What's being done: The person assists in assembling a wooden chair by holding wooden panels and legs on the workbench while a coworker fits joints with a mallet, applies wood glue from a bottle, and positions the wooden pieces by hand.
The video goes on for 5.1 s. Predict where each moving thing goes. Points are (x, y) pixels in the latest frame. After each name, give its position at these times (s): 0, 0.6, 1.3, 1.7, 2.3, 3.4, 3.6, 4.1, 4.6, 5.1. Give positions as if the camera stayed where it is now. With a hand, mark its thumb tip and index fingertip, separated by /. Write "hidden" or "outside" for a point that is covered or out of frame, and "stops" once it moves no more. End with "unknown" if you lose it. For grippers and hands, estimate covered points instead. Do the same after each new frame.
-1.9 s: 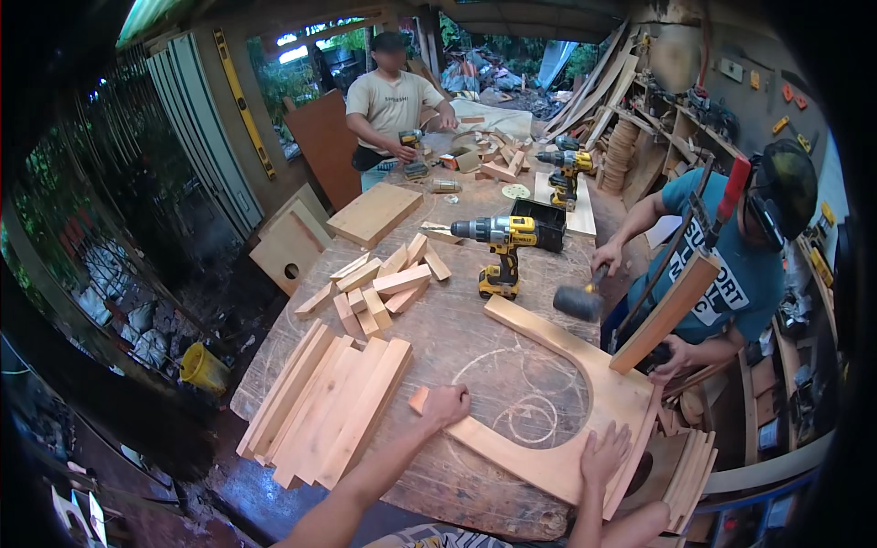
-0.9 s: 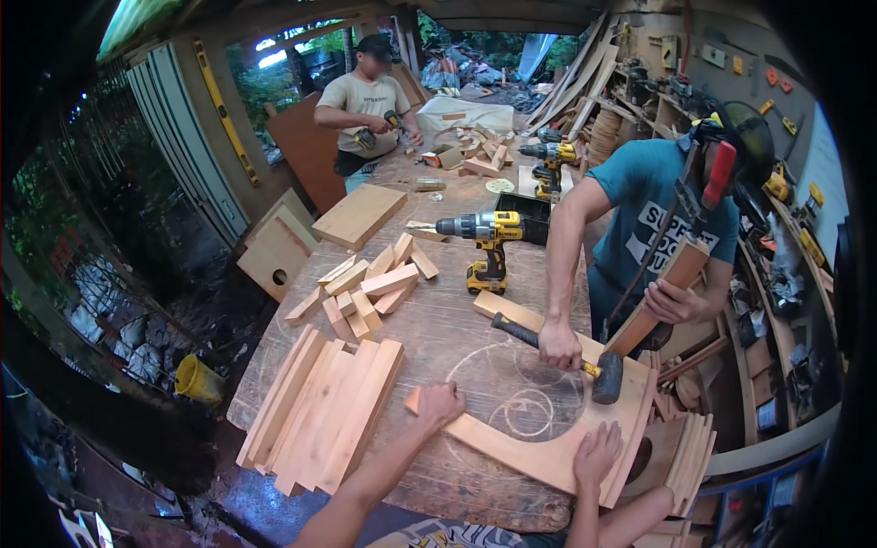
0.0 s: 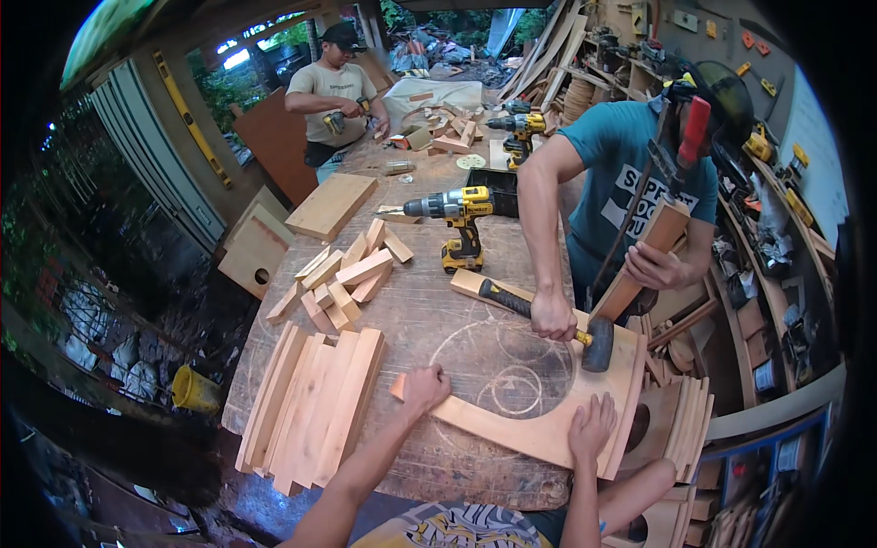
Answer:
right hand: (583, 408)/(596, 395) (585, 412)/(595, 400) (583, 418)/(589, 409) (583, 417)/(588, 408) (586, 417)/(591, 407) (592, 417)/(597, 407) (618, 385)/(628, 367) (518, 378)/(524, 342) (474, 427)/(495, 393) (476, 423)/(497, 395)

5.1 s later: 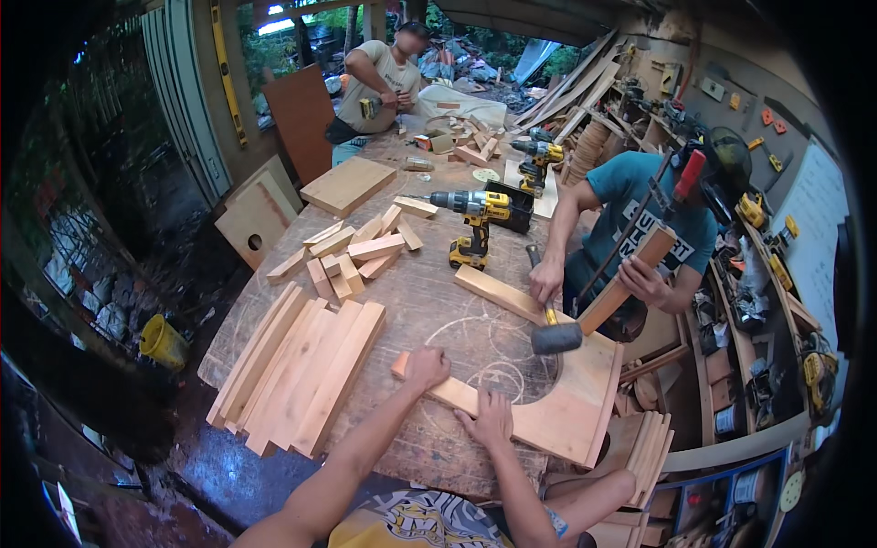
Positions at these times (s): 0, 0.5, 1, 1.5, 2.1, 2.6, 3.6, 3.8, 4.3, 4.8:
arched wooden chair side panel with clamped rail: (581, 385) (585, 387) (580, 384) (582, 385) (584, 377) (626, 354) (625, 273) (614, 262) (603, 253) (600, 252)
left hand: (445, 356)/(440, 355) (544, 324)/(556, 322) (429, 351)/(426, 351) (433, 351)/(424, 352) (439, 355)/(430, 357) (479, 381)/(472, 372) (463, 438)/(448, 402) (431, 428)/(416, 395) (409, 429)/(408, 411) (420, 438)/(415, 417)
right hand: (458, 410)/(482, 386) (463, 409)/(486, 385) (457, 410)/(480, 384) (460, 410)/(483, 386) (494, 425)/(513, 398) (543, 396)/(555, 389) (584, 347)/(604, 335) (574, 349)/(581, 342) (561, 355)/(567, 348) (557, 360)/(563, 352)

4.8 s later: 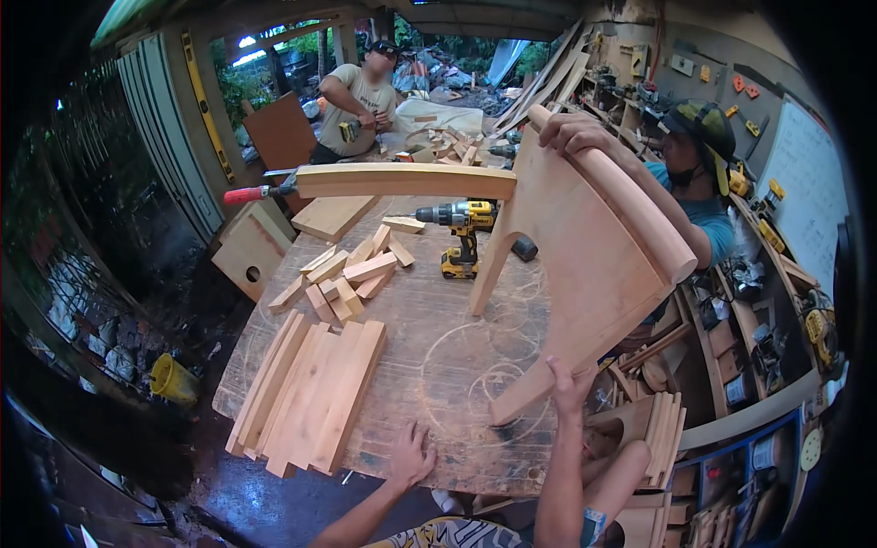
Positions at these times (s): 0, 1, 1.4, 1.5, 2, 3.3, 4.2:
arched wooden chair side panel with clamped rail: (582, 247) (595, 252) (597, 251) (598, 251) (598, 255) (595, 259) (591, 243)
right hand: (553, 354)/(559, 346) (566, 357)/(573, 347) (569, 361)/(582, 348) (569, 363)/(582, 346) (567, 364)/(580, 351) (564, 353)/(571, 345) (684, 236)/(693, 224)

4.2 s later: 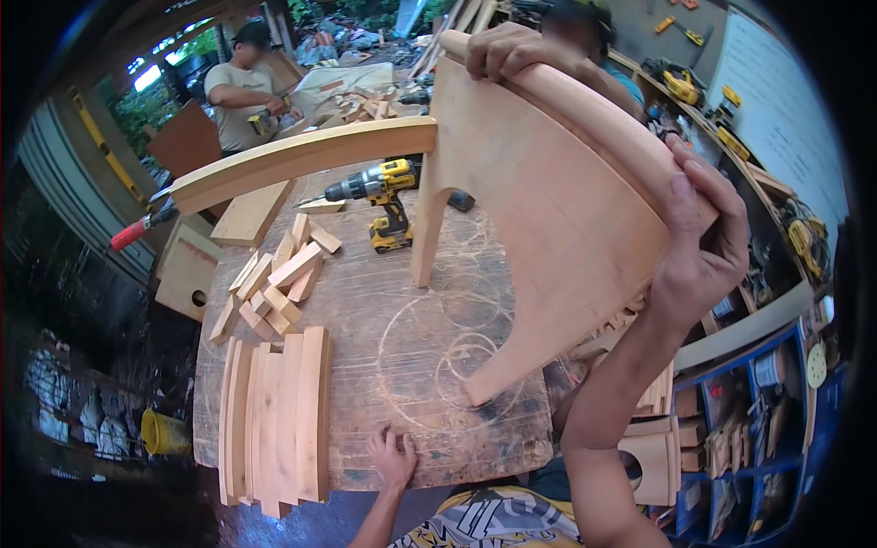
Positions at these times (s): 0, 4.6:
left hand: (407, 435)/(400, 433) (464, 418)/(452, 415)

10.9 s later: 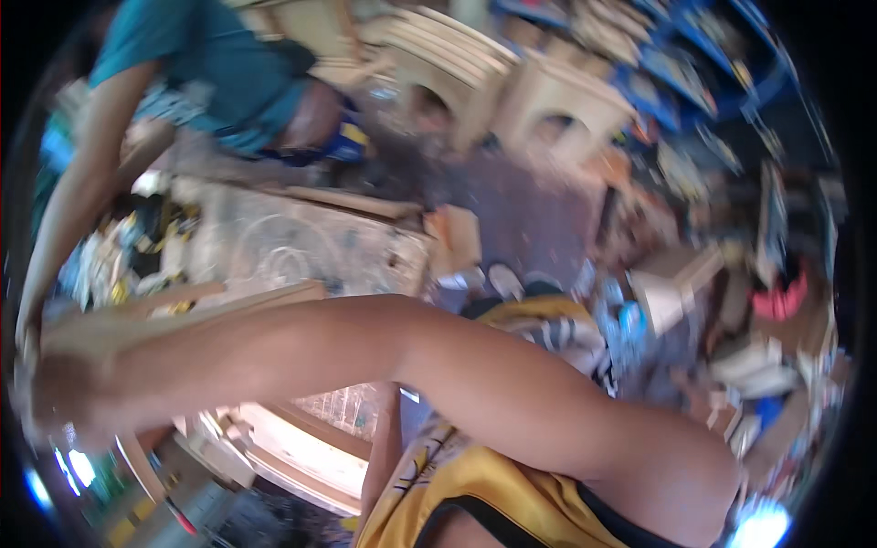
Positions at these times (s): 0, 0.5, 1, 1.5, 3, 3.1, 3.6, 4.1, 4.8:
arched wooden chair side panel with clamped rail: (151, 323) (95, 401) (90, 364) (98, 313) (98, 292) (91, 315) (111, 302) (107, 294) (102, 297)
left hand: (385, 347)/(377, 346) (367, 332)/(364, 340) (265, 373)/(253, 382) (149, 461)/(131, 465) (53, 365)/(38, 368) (96, 431)/(78, 434) (137, 462)/(122, 464) stops
right hand: (48, 388)/(42, 385) (34, 360)/(22, 363) (27, 317)/(24, 311) (36, 352)/(24, 354) (37, 381)/(29, 357) (35, 392)/(25, 371) (28, 331)/(17, 338) (28, 323)/(16, 326) (33, 318)/(17, 331)

